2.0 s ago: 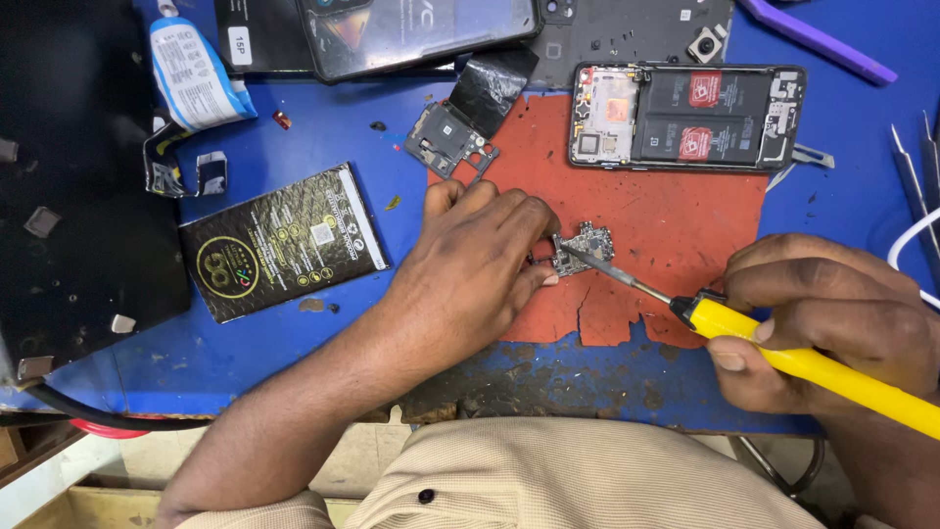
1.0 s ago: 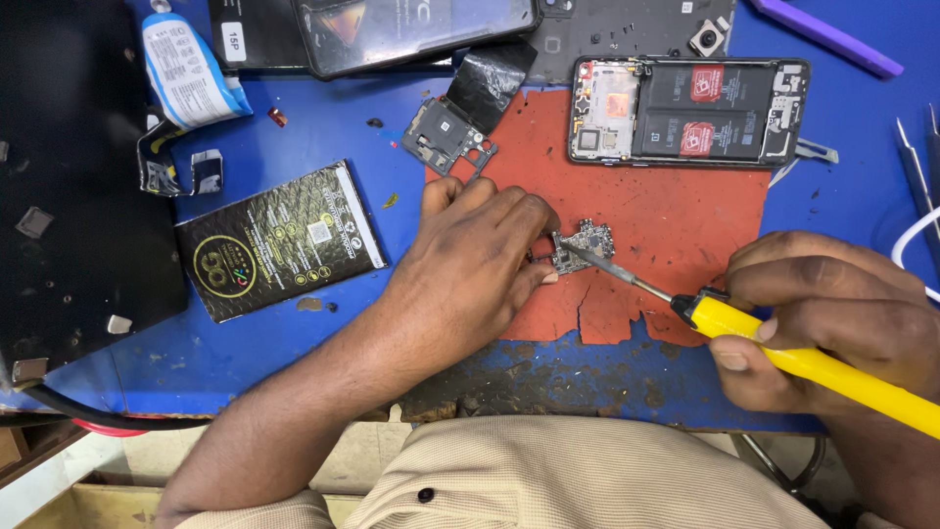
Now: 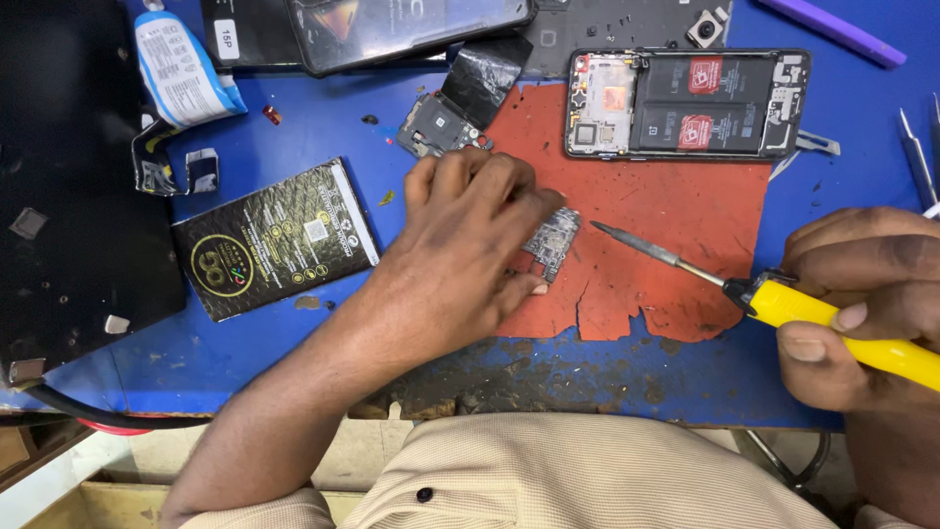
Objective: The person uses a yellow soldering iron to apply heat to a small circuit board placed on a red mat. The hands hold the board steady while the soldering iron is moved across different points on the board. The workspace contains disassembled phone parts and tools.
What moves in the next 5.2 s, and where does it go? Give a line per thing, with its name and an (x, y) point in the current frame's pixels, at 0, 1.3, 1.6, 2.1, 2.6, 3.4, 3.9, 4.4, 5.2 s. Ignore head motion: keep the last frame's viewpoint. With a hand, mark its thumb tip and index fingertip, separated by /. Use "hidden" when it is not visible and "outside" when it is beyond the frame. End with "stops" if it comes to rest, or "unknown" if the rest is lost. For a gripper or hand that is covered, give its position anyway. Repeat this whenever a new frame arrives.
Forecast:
yellow soldering iron: (825, 326) (799, 341) (798, 341) (796, 341) (795, 342) (798, 346) (790, 344) stops
left hand: (534, 292)/(556, 198) (569, 298)/(552, 209) stops
right hand: (766, 320)/(853, 315) (733, 324)/(811, 334) (732, 325)/(811, 335) (732, 326)/(811, 333) (727, 325)/(804, 334) (734, 328)/(804, 338) (722, 334)/(796, 338) stops

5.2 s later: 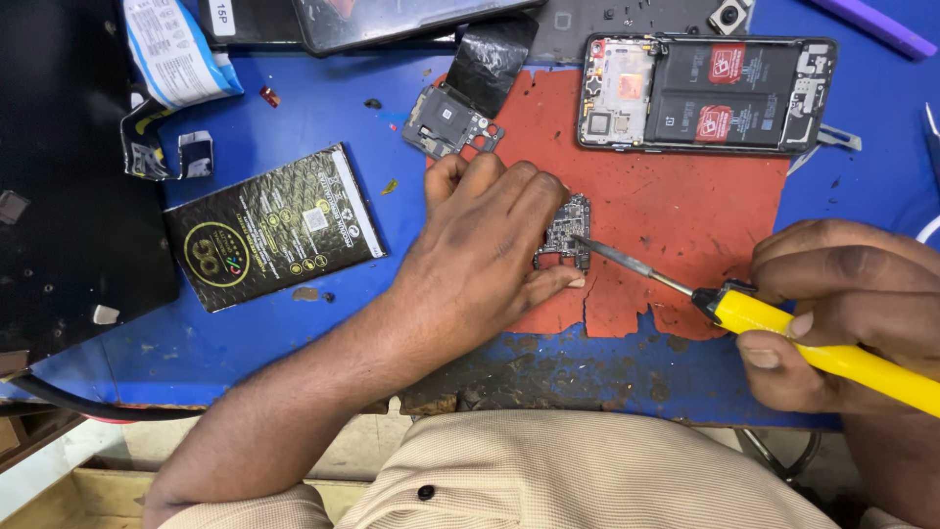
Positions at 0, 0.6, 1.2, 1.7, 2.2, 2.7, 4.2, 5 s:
right hand: (731, 328)/(814, 335) (734, 322)/(817, 332) (732, 320)/(816, 329) (730, 323)/(815, 331) (736, 317)/(814, 321) (741, 317)/(818, 317) (735, 322)/(809, 331) (728, 315)/(793, 331)

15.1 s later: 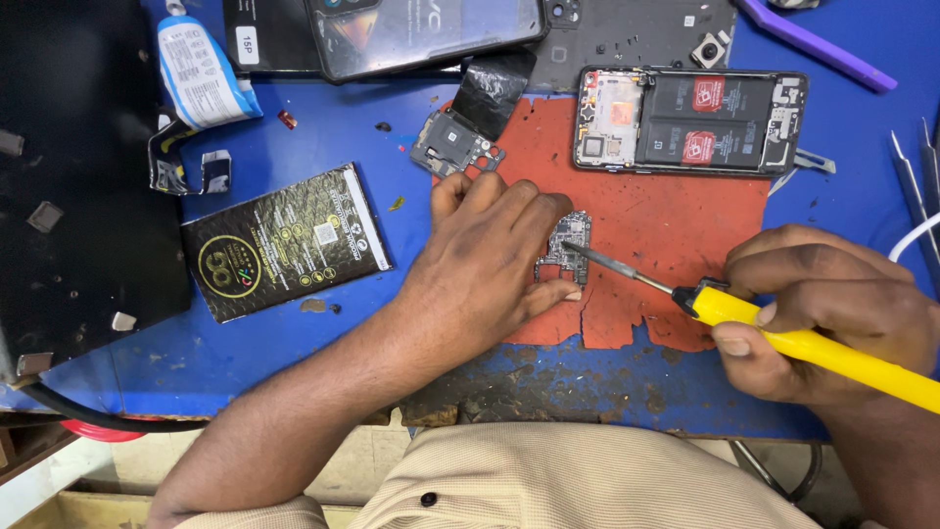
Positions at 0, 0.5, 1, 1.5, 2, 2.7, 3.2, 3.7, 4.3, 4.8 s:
yellow soldering iron: (777, 336) (775, 340) (773, 337) (772, 336) (773, 339) (771, 334) (807, 330) (807, 330) (800, 329) (800, 327)
right hand: (710, 323)/(779, 331) (710, 325)/(767, 334) (710, 324)/(767, 330) (704, 323)/(773, 331) (708, 322)/(769, 334) (703, 322)/(772, 328) (748, 310)/(817, 315) (757, 313)/(836, 297) (745, 314)/(826, 301) (744, 316)/(823, 302)

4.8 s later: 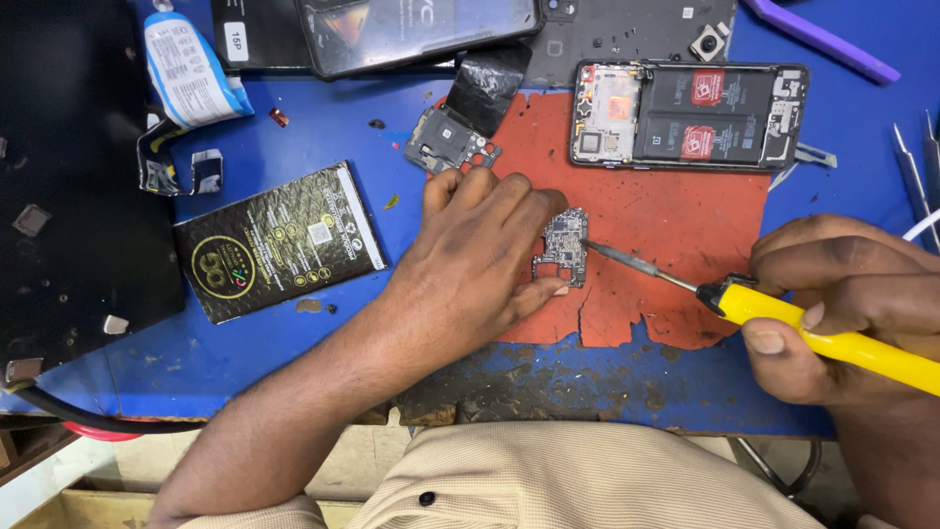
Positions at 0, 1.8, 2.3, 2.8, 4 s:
right hand: (746, 316)/(828, 302) (729, 320)/(817, 334) (733, 319)/(815, 325) (734, 319)/(814, 323) (725, 316)/(808, 327)

